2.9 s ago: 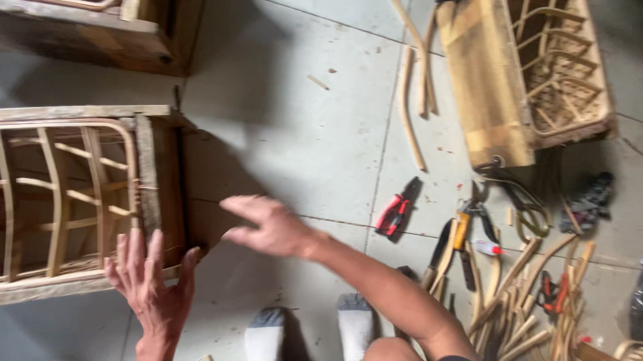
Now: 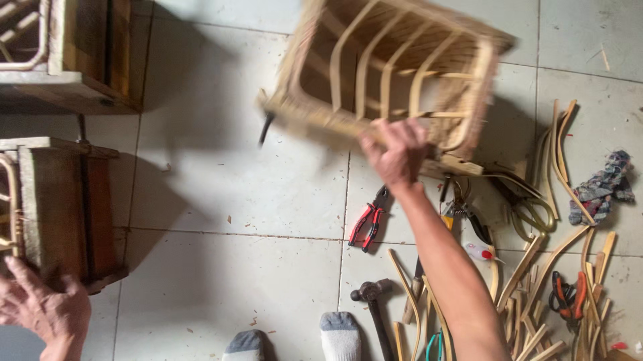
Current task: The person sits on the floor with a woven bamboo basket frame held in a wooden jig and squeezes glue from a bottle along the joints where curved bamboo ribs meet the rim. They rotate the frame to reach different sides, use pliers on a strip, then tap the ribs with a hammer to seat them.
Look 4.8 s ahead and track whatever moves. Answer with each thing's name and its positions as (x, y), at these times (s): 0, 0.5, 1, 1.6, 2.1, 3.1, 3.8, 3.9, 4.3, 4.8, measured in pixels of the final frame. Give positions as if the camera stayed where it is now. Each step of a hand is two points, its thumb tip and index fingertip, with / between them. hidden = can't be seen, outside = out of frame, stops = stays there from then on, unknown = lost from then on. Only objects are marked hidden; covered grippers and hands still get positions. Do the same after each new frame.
woven basket in wooden jig with thin ribs: (387, 75) (287, 173) (301, 208) (318, 230) (303, 236) (304, 233) (302, 222) stops
ball-peen hammer: (376, 311) (376, 311) (376, 311) (390, 356) (430, 322) (406, 236) (351, 147) (331, 138) (253, 136) (226, 151)
left hand: (70, 260)/outside (198, 164)/(159, 119) (213, 247)/(188, 255) (266, 327)/(258, 289) (274, 341)/(265, 313) (263, 334)/(266, 311) (248, 270)/(239, 241) (249, 270)/(240, 241) (249, 265)/(242, 238) (249, 264)/(240, 238)
right hand: (354, 126)/(369, 121) (338, 243)/(361, 214) (364, 248)/(369, 221) (379, 308)/(383, 296) (431, 322)/(431, 315) (410, 232)/(409, 211) (368, 140)/(364, 132) (350, 136)/(348, 135) (285, 128)/(291, 135) (266, 154)/(272, 157)

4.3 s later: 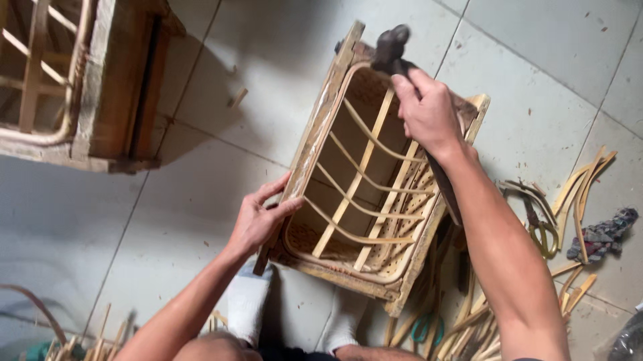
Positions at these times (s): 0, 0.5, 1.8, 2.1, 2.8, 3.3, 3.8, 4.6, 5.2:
woven basket in wooden jig with thin ribs: (367, 175) (369, 175) (384, 169) (387, 166) (382, 168) (379, 168) (376, 176) (376, 181) (372, 181)
ball-peen hammer: (400, 70) (369, 75) (324, 180) (316, 192) (311, 211) (296, 274) (341, 283) (382, 310) (422, 304)
left hand: (299, 202)/(291, 173) (300, 200)/(291, 173) (289, 226)/(281, 196) (277, 224)/(277, 203) (244, 216)/(274, 206) (240, 217)/(273, 209) (247, 230)/(259, 206) (294, 270)/(302, 245) (296, 269)/(300, 246)
right hand: (401, 76)/(395, 87) (371, 96)/(367, 102) (332, 194)/(332, 164) (329, 205)/(323, 179) (323, 224)/(316, 195) (314, 289)/(307, 258) (362, 301)/(356, 272) (392, 328)/(397, 299) (419, 325)/(423, 314)

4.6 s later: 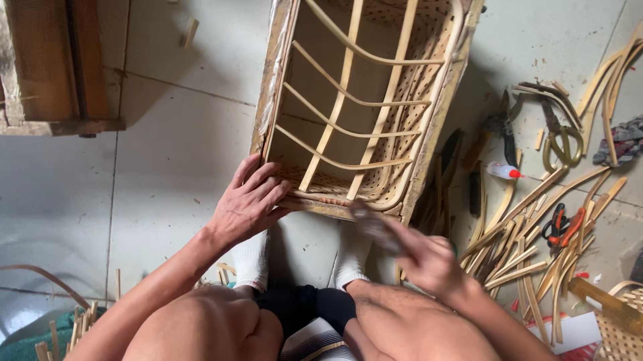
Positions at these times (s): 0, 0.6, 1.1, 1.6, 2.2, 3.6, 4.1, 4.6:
woven basket in wooden jig with thin ribs: (362, 95) (356, 96) (356, 95) (334, 93) (333, 99) (343, 99) (347, 86) (345, 90)
ball-peen hammer: (384, 235) (433, 225) (444, 223) (437, 198) (489, 14) outside (243, 50) (494, 134)
left hand: (288, 209)/(290, 180) (288, 206)/(287, 182) (287, 207)/(287, 182) (282, 217)/(281, 192) (256, 108)/(247, 85) (268, 100)/(253, 72) (262, 152)/(253, 122) (286, 214)/(282, 182)
right hand: (397, 251)/(398, 221) (428, 246)/(432, 235) (435, 242)/(442, 227) (432, 216)/(435, 197) (465, 40)/(454, 39) outside (286, 80)/(271, 46) (472, 161)/(465, 163)

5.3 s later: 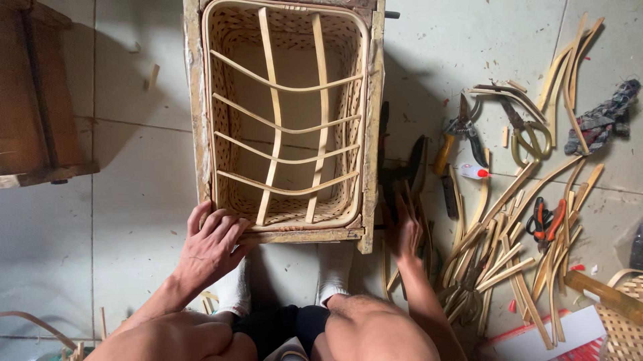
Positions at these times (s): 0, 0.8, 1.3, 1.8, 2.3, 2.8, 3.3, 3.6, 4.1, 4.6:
woven basket in wooden jig with thin ribs: (286, 118) (278, 120) (299, 115) (304, 118) (281, 115) (277, 110) (263, 110) (262, 117) (302, 114) (306, 113)
ball-peen hammer: (397, 206) (384, 220) (384, 220) (384, 220) (384, 220) (384, 220) (394, 217) (423, 212) (326, 244) (296, 228)
small glue bottle with red cap: (472, 171) (472, 171) (479, 169) (498, 147) (458, 173) (475, 176) stops
left hand: (250, 242)/(247, 218) (235, 247)/(248, 229) (225, 237)/(209, 205) (249, 244)/(280, 220) (256, 250)/(286, 225) (251, 244)/(283, 218) (244, 241)/(262, 216) (234, 242)/(261, 225) (264, 234)/(253, 210) (264, 230)/(253, 209)
right hand: (389, 205)/(399, 182) (468, 183)/(497, 178) (477, 144)/(491, 148) (480, 147)/(496, 137) (447, 162)/(465, 154) (464, 167)/(495, 159) (378, 204)/(389, 191) (411, 213)/(413, 207) (360, 262)/(355, 238) (337, 247)/(324, 219)

